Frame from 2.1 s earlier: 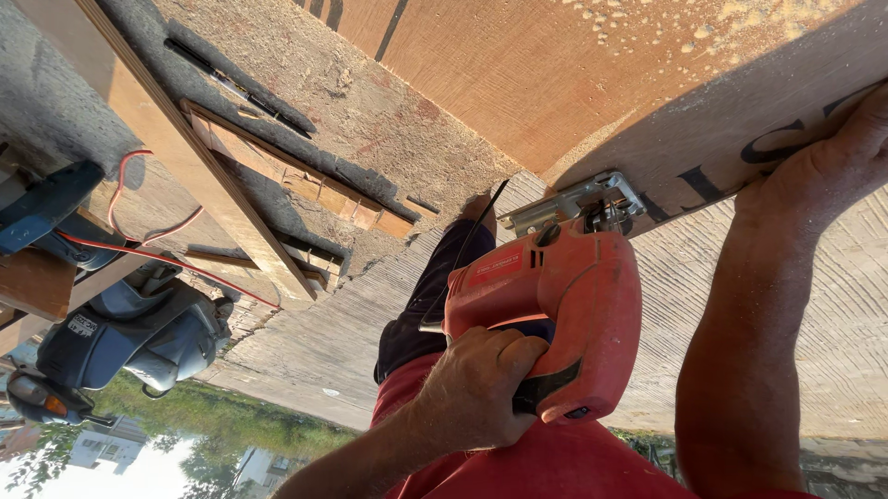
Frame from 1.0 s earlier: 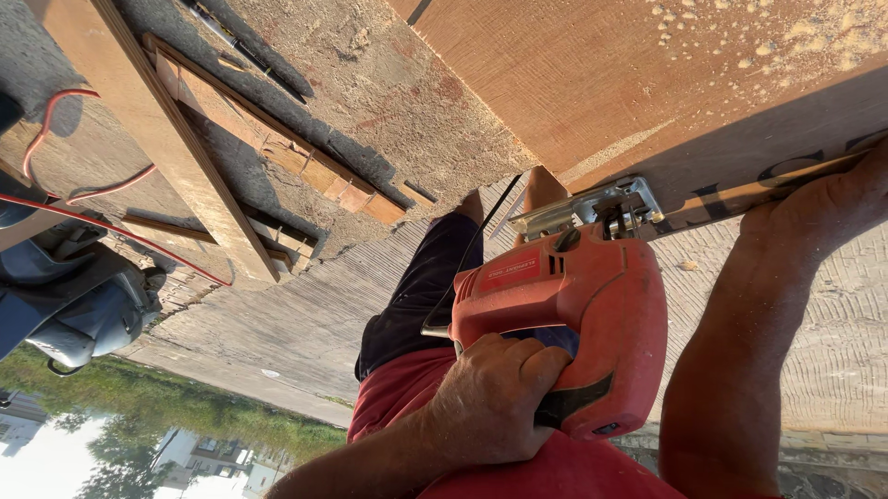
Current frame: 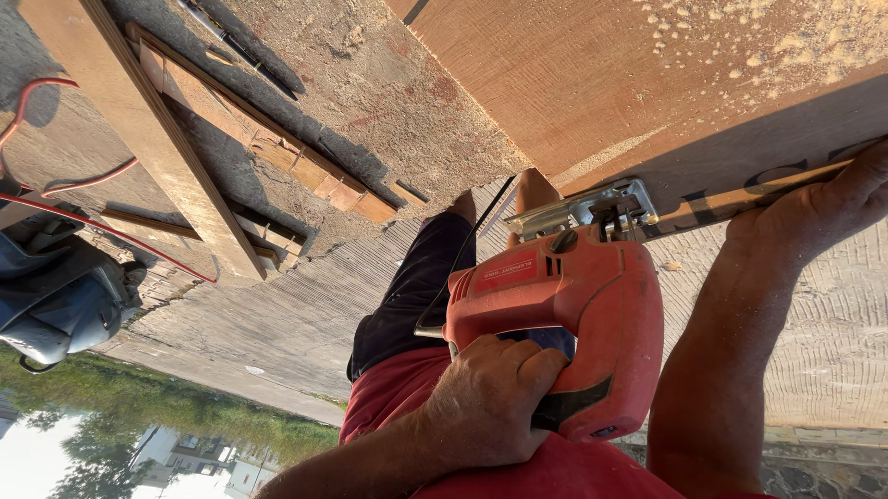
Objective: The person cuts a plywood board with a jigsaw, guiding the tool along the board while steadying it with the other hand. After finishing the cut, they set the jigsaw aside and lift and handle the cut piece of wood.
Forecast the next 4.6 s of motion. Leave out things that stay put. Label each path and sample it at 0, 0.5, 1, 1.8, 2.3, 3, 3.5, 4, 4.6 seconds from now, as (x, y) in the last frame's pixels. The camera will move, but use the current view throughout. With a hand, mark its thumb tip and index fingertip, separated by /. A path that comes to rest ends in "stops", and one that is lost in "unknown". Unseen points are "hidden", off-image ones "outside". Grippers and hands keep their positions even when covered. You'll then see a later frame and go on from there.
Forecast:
left hand: (548, 431)/(556, 363) (547, 428)/(556, 362) (546, 427)/(558, 359) (547, 427)/(561, 357) (551, 425)/(563, 357) (552, 421)/(569, 356) (557, 420)/(571, 358) (559, 417)/(573, 354) (542, 405)/(565, 334)
right hand: (876, 163)/(858, 120) (875, 160)/(863, 117) (876, 164)/(864, 119) (875, 162)/(856, 116) (877, 163)/(860, 114) (881, 162)/(862, 118) (882, 163)/(865, 123) (882, 161)/(876, 121) (887, 153)/(878, 112)

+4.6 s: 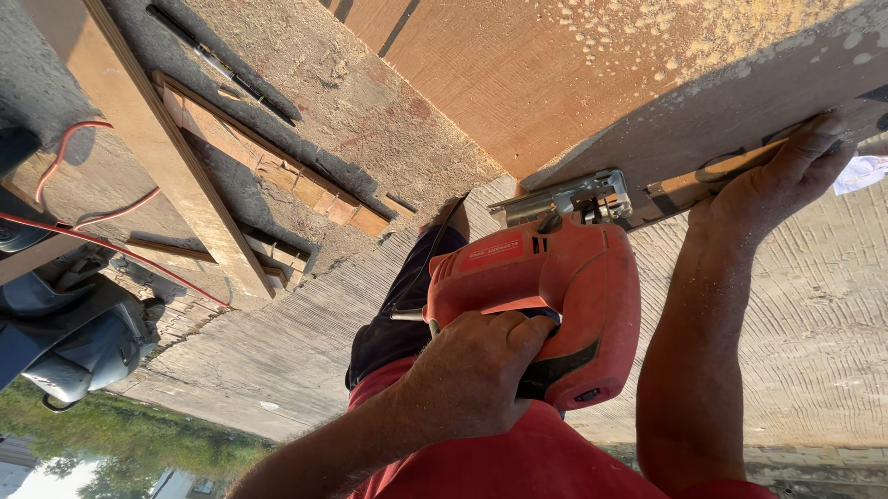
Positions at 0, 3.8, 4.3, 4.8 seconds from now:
red electric jigsaw: (552, 281) (490, 296) (489, 299) (490, 312)
left hand: (527, 391)/(544, 322) (467, 371)/(474, 322) (460, 376)/(468, 323) (480, 387)/(462, 355)

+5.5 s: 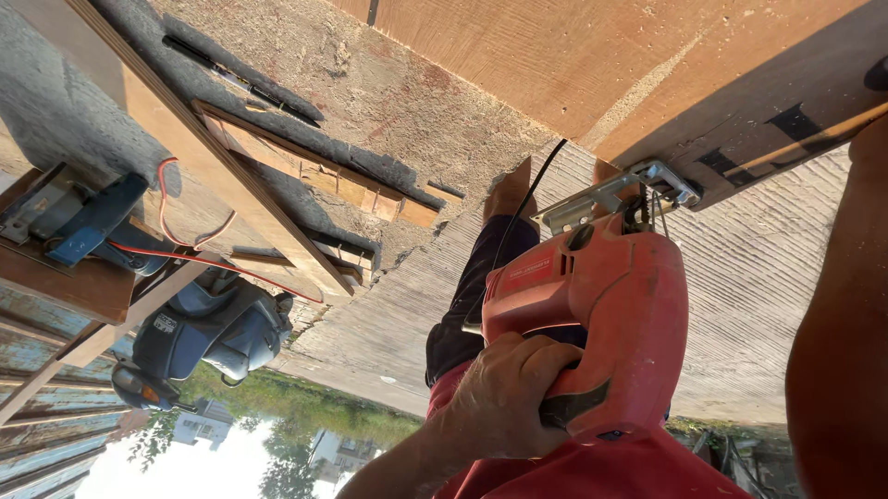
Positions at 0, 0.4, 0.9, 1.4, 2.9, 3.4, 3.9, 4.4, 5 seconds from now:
red electric jigsaw: (604, 298) (613, 303) (609, 303) (592, 299) (613, 291) (625, 292) stops
left hand: (595, 418)/(573, 356) (600, 421)/(587, 359) (603, 416)/(586, 358) (591, 415)/(561, 360) (608, 404)/(585, 357) (611, 414)/(599, 359) (615, 412)/(605, 359) (619, 414)/(610, 362) (620, 414)/(612, 361)
right hand: outside/(860, 52) outside outside outside unknown

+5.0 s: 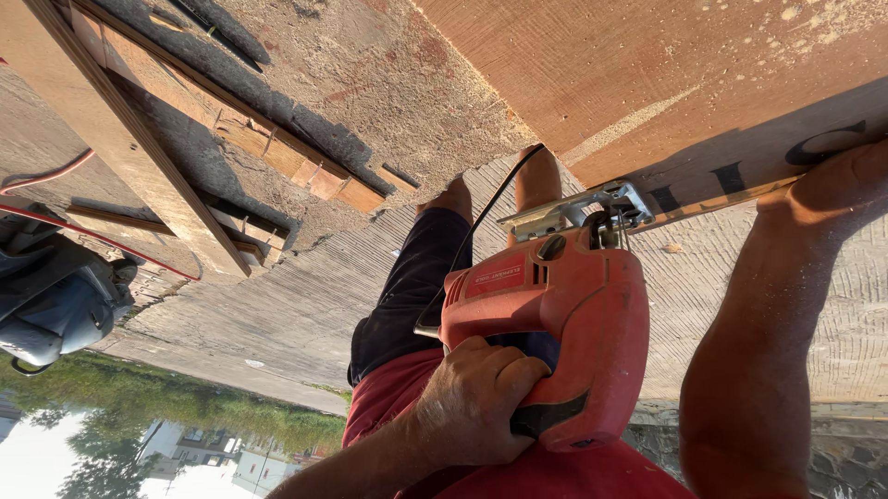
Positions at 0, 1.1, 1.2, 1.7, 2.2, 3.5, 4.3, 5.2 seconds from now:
left hand: (540, 421)/(540, 373) (535, 417)/(526, 372) (535, 415)/(525, 373) (535, 421)/(534, 371) (533, 421)/(535, 369) (535, 423)/(537, 370) (549, 423)/(546, 369) (558, 428)/(552, 371)

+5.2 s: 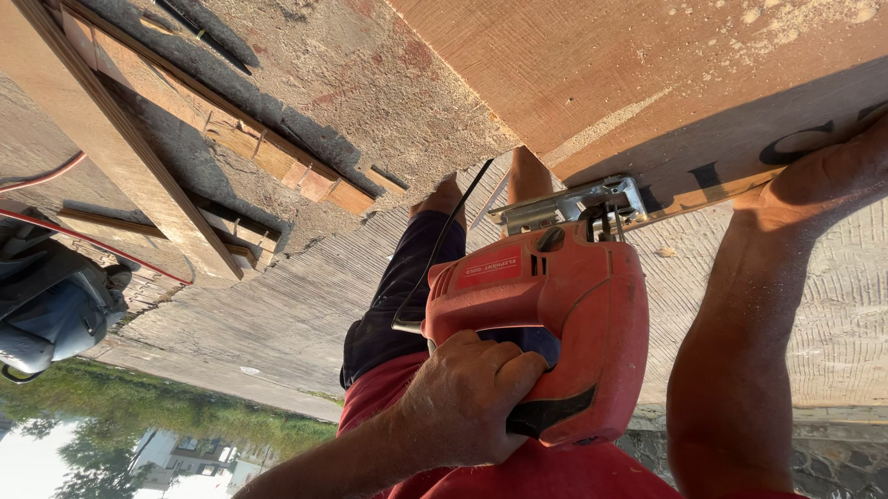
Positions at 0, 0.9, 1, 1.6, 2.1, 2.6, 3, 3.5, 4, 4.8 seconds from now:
red electric jigsaw: (559, 301) (564, 300) (565, 301) (568, 299) (557, 301) (570, 297) (573, 296) (577, 297) (580, 298) (585, 297)
left hand: (543, 425)/(537, 368) (545, 429)/(544, 368) (548, 429)/(545, 368) (546, 427)/(548, 367) (528, 431)/(538, 367) (543, 429)/(551, 364) (550, 432)/(554, 366) (550, 436)/(559, 367) (556, 436)/(562, 368) (559, 437)/(561, 377)

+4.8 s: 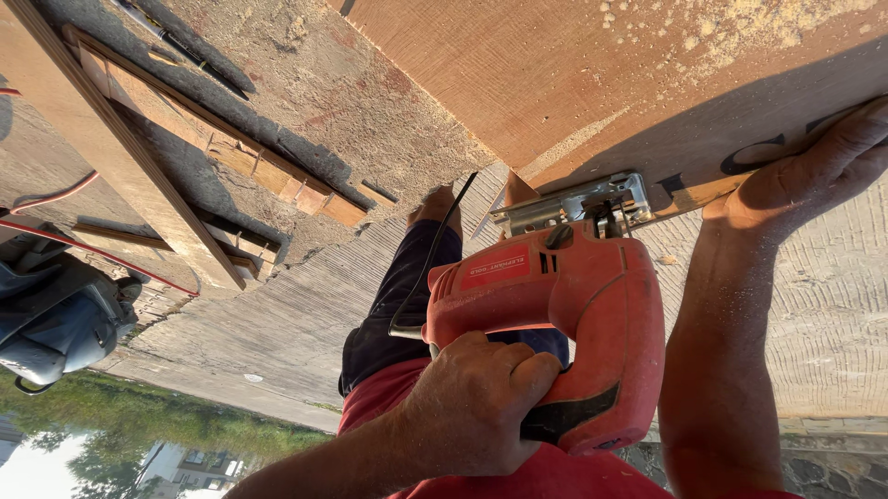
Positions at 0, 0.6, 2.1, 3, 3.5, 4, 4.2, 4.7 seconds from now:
red electric jigsaw: (566, 299) (569, 299) (528, 290) (509, 300) (510, 301) (513, 302) (517, 302) (524, 303)
left hand: (542, 434)/(543, 376) (549, 434)/(550, 373) (506, 404)/(509, 355) (490, 408)/(496, 354) (499, 408)/(498, 353) (500, 411)/(494, 364) (506, 412)/(498, 364) (514, 416)/(505, 366)
right hand: (858, 136)/(834, 72) (868, 132)/(830, 71) (882, 109)/(856, 79) (884, 119)/(857, 84) (840, 128)/(874, 77) outside/(839, 62) (883, 117)/(838, 64) (878, 124)/(841, 75)

